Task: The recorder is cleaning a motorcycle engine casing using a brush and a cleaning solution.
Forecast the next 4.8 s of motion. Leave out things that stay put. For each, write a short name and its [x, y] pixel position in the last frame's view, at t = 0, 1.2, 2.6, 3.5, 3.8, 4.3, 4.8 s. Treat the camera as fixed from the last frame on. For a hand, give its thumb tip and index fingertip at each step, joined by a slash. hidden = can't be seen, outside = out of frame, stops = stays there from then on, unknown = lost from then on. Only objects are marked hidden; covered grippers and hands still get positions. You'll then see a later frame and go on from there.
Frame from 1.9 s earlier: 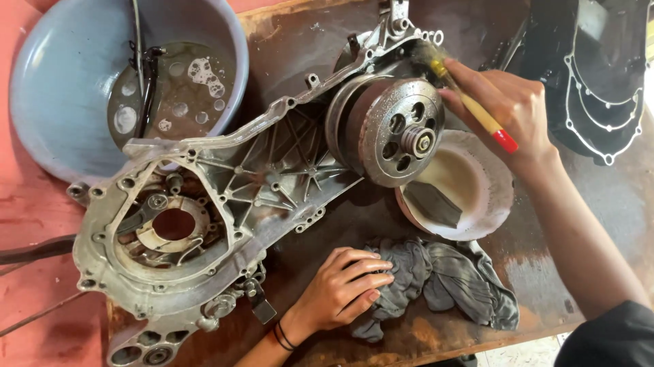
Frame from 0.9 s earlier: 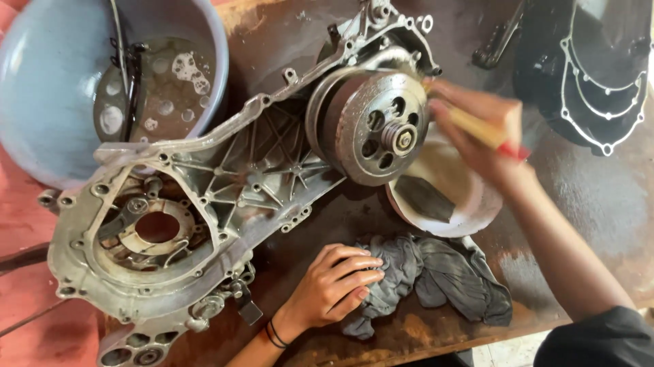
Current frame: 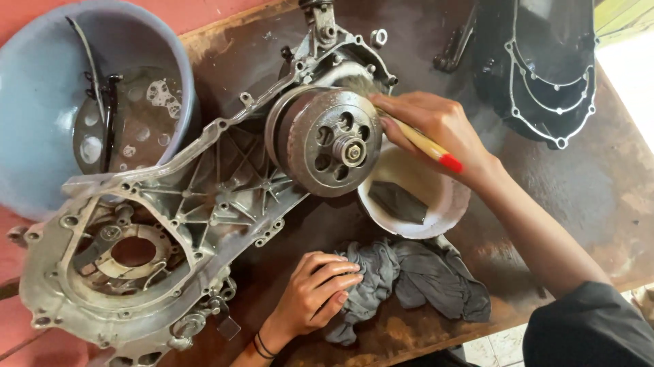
wooden paintbrush with red tip: [407, 131] [451, 98] [426, 85] [454, 64] [416, 104] [417, 90] [426, 109]
right hand: [384, 124]/[376, 98] [415, 112]/[405, 96] [391, 91]/[383, 61] [420, 47]/[405, 35] [389, 106]/[369, 86] [390, 93]/[379, 79] [394, 104]/[382, 98]

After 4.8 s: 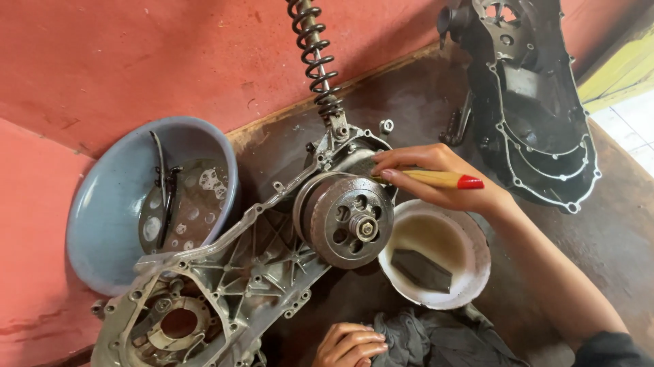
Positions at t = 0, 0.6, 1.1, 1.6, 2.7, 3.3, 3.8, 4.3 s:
wooden paintbrush with red tip: [419, 177] [419, 173] [410, 162] [426, 159] [420, 170] [416, 166] [429, 158] [434, 163]
right hand: [388, 178]/[378, 171] [392, 176]/[385, 172] [384, 166]/[371, 160] [400, 161]/[384, 153] [387, 170]/[374, 166] [389, 171]/[381, 163] [398, 161]/[389, 162] [401, 164]/[392, 170]

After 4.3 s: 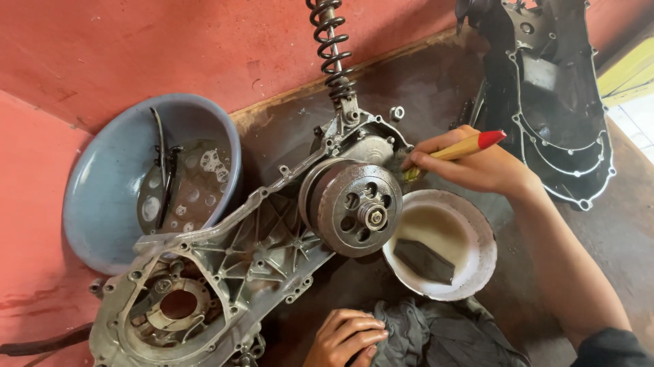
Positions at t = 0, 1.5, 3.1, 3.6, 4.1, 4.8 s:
wooden paintbrush with red tip: [448, 154] [440, 157] [441, 147] [445, 149] [446, 154] [448, 135]
right hand: [415, 153]/[405, 159] [406, 147]/[393, 148] [409, 153]/[396, 158] [411, 146]/[395, 152] [409, 157]/[394, 160] [411, 145]/[398, 154]

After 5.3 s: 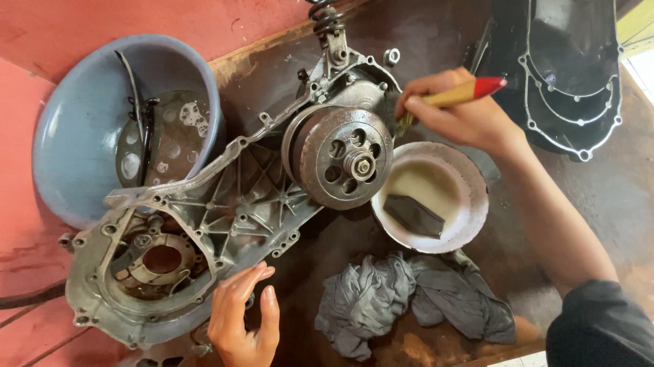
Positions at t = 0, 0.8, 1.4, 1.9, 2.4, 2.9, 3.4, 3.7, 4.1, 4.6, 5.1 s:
wooden paintbrush with red tip: [446, 99] [448, 181] [412, 230] [387, 244] [333, 297] [242, 297] [243, 268] [253, 284] [266, 282] [235, 266] [260, 224]
curved black chain guide arm: [33, 298] [33, 298] [33, 298] [33, 298] [33, 298] [33, 298] [33, 298] [33, 298] [33, 298] [33, 298] [58, 296]
left hand: [268, 285]/[261, 267] [255, 306]/[252, 292] [288, 308]/[284, 291] [294, 310]/[290, 302] [294, 310]/[290, 307] [291, 307]/[287, 314] [292, 313]/[281, 329] [251, 366]/[236, 352] [20, 326]/[2, 308] outside [59, 314]/[17, 307]
right hand: [411, 103]/[402, 112] [416, 165]/[413, 169] [394, 205]/[375, 202] [362, 221]/[345, 218] [311, 273]/[301, 268] [202, 284]/[160, 260] [212, 277]/[196, 254] [221, 277]/[202, 251] [244, 279]/[229, 251] [199, 273]/[178, 242] [219, 233]/[196, 203]

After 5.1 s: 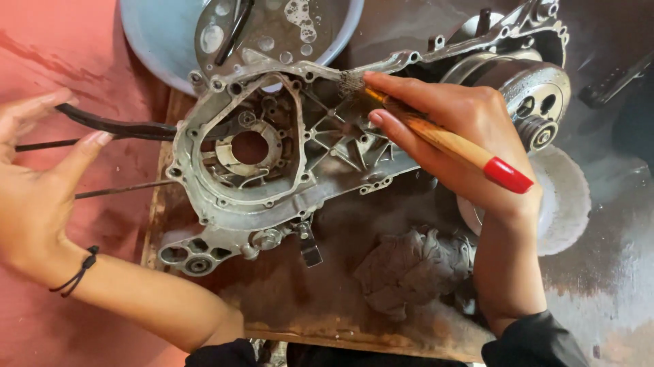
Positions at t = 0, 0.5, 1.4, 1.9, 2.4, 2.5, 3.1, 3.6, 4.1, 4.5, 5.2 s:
wooden paintbrush with red tip: [433, 133] [422, 130] [454, 104] [428, 129] [455, 106] [459, 97] [286, 196] [291, 223] [297, 224] [296, 205] [294, 200]
curved black chain guide arm: [116, 128] [119, 131] [121, 134] [132, 145] [128, 161] [129, 154] [129, 144] [134, 171] [136, 179] [129, 150] [133, 154]
left hand: [102, 149]/[67, 117] [98, 159]/[62, 128] [111, 158]/[89, 151] [122, 160]/[106, 141] [130, 175]/[94, 156] [124, 171]/[86, 152] [116, 165]/[88, 155] [141, 179]/[89, 158] [154, 185]/[122, 137] [135, 168]/[107, 144] [93, 175]/[76, 164]
right hand: [376, 125]/[371, 82] [369, 121]/[386, 67] [417, 86]/[414, 66] [403, 106]/[394, 77] [411, 101]/[400, 72] [426, 81]/[417, 58] [271, 194]/[247, 165] [267, 221]/[256, 192] [273, 231]/[264, 199] [278, 193]/[254, 164] [269, 190]/[253, 156]

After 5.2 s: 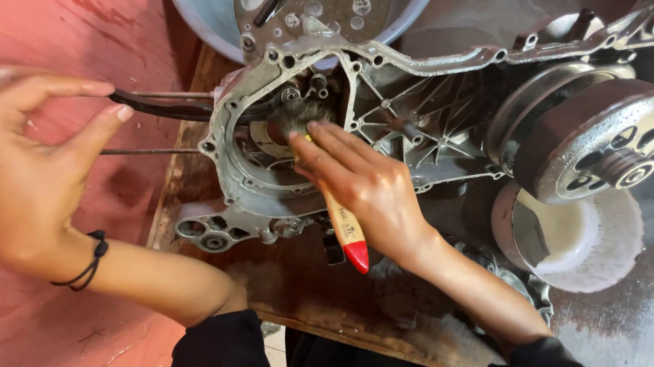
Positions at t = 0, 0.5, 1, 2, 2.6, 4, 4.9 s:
wooden paintbrush with red tip: [331, 194] [317, 219] [324, 201] [328, 191] [333, 194] [320, 204] [308, 228]
curved black chain guide arm: [159, 109] [175, 134] [165, 139] [162, 114] [158, 120] [165, 131] [170, 138]
left hand: [115, 126]/[98, 110] [165, 212]/[170, 139] [187, 144]/[168, 112] [177, 130]/[162, 106] [184, 132]/[172, 111] [190, 136]/[176, 108] [198, 144]/[194, 119]
right hand: [305, 177]/[296, 138] [306, 191]/[291, 163] [296, 182]/[295, 145] [305, 169]/[296, 134] [301, 172]/[294, 137] [299, 180]/[288, 149] [302, 210]/[298, 179]

